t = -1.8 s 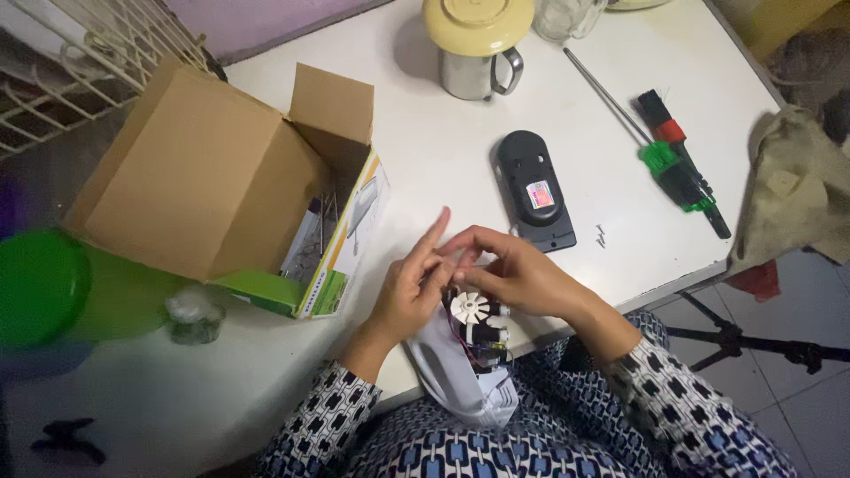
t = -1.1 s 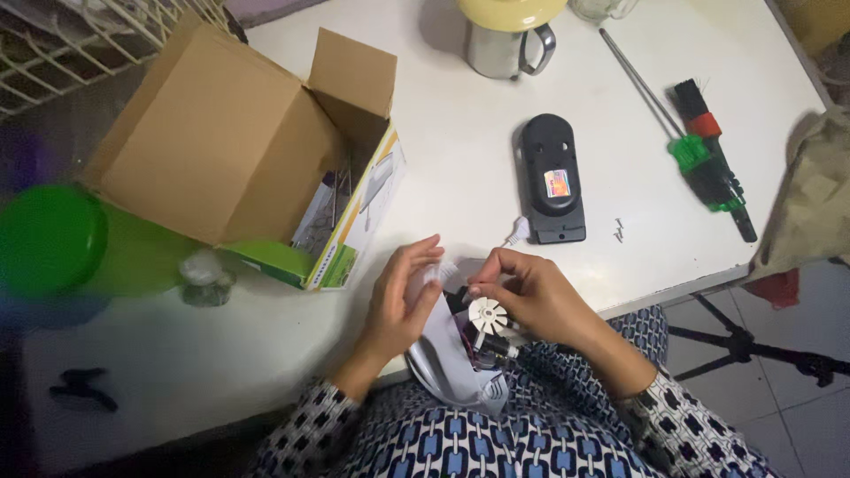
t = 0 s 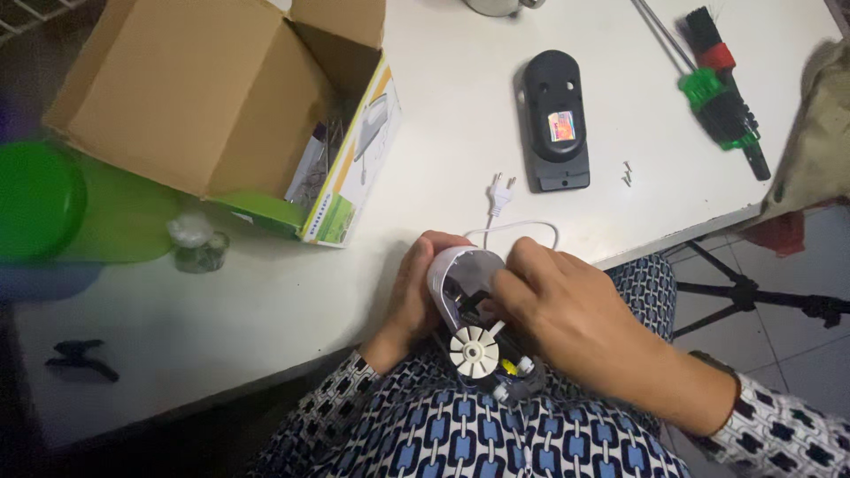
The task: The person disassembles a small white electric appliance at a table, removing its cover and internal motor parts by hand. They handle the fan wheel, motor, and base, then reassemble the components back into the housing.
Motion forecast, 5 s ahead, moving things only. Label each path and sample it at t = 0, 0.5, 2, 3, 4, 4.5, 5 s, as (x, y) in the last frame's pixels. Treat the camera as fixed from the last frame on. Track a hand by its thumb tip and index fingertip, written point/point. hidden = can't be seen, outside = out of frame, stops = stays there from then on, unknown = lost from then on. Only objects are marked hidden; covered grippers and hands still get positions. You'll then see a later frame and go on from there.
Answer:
white hand mixer housing: (473, 319) (484, 322) (511, 318) (514, 326) (517, 318) (524, 287) (531, 271)
motor assembly with white fan wheel: (489, 364) (517, 359) (516, 351) (516, 344) (518, 329) (532, 285) (542, 269)
left hand: (419, 240)/(462, 247) (425, 272)/(469, 250) (524, 299)/(512, 259) (525, 325)/(519, 271) (522, 300)/(506, 251) (533, 266)/(525, 214) (540, 245)/(529, 195)
right hand: (497, 316)/(508, 291) (526, 323)/(501, 300) (544, 317)/(544, 296) (551, 324)/(543, 301) (550, 304)/(549, 281) (570, 259)/(569, 237) (576, 242)/(575, 215)

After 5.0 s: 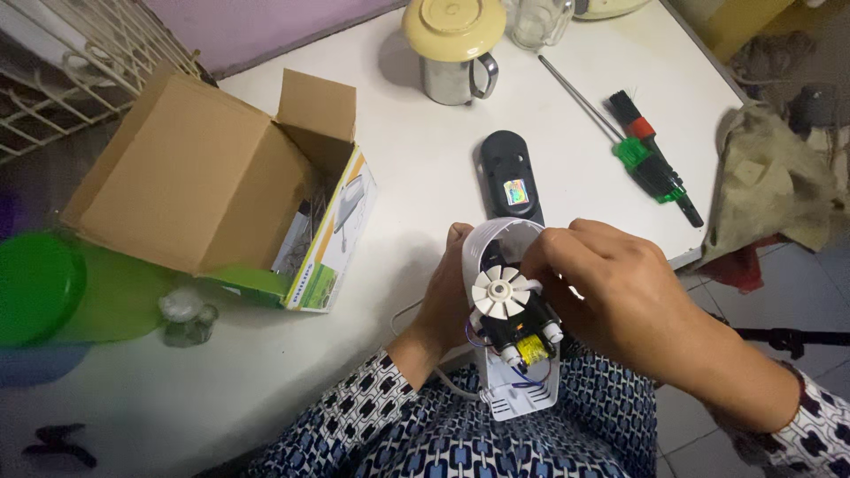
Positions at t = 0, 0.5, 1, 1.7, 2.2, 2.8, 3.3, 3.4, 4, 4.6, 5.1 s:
white hand mixer housing: (511, 320) (509, 306) (512, 309) (512, 318) (497, 299) (499, 281) (503, 283) (508, 286) (497, 274) stops
motor assembly with white fan wheel: (515, 319) (525, 295) (533, 316) (529, 350) (524, 331) (559, 285) (577, 303) (600, 289) (594, 278) (552, 267) (525, 260)
left hand: (518, 294)/(503, 248) (512, 275)/(490, 233) (508, 271)/(496, 228) (489, 242)/(493, 243) (471, 232)/(476, 238) (470, 232)/(478, 234) (438, 225)/(476, 233) (440, 224)/(471, 234) (433, 220)/(467, 227) (439, 212)/(473, 224) (478, 237)/(473, 218)
right hand: (543, 291)/(538, 267) (553, 278)/(532, 239) (559, 276)/(535, 250) (541, 307)/(532, 276) (553, 436)/(570, 267) (514, 319)/(574, 257) (537, 331)/(593, 273) (566, 317)/(608, 264) (570, 299)/(635, 248) (551, 284)/(606, 247) (522, 279)/(563, 232)

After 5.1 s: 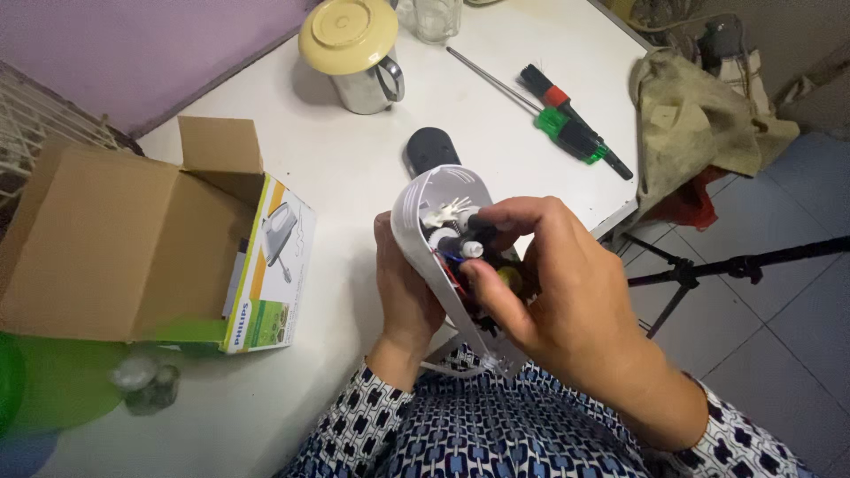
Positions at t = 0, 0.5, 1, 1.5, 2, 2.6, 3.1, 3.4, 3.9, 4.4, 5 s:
white hand mixer housing: (449, 266) (445, 272) (447, 277) (449, 271) (460, 270) (458, 271) (463, 258) (451, 241) (461, 243) (461, 232) (453, 218)
motor assembly with white fan wheel: (467, 248) (460, 265) (473, 273) (476, 268) (484, 267) (468, 266) (473, 245) (455, 228) (457, 225) (465, 220) (459, 210)
left hand: (426, 235)/(422, 217) (460, 240)/(423, 223) (486, 264)/(440, 226) (465, 242)/(445, 224) (466, 242)/(437, 225) (458, 239)/(428, 220) (391, 226)/(443, 208) (441, 240)/(413, 192) (444, 228)/(412, 183) (461, 229)/(407, 185) (461, 224)/(396, 178)
right hand: (470, 267)/(497, 212) (465, 311)/(489, 213) (472, 306)/(506, 241) (476, 303)/(509, 230) (491, 292)/(520, 232) (475, 330)/(508, 217) (477, 292)/(495, 190) (461, 268)/(469, 181) (451, 243)/(461, 219) (457, 214)/(469, 190) (442, 203)/(440, 173)

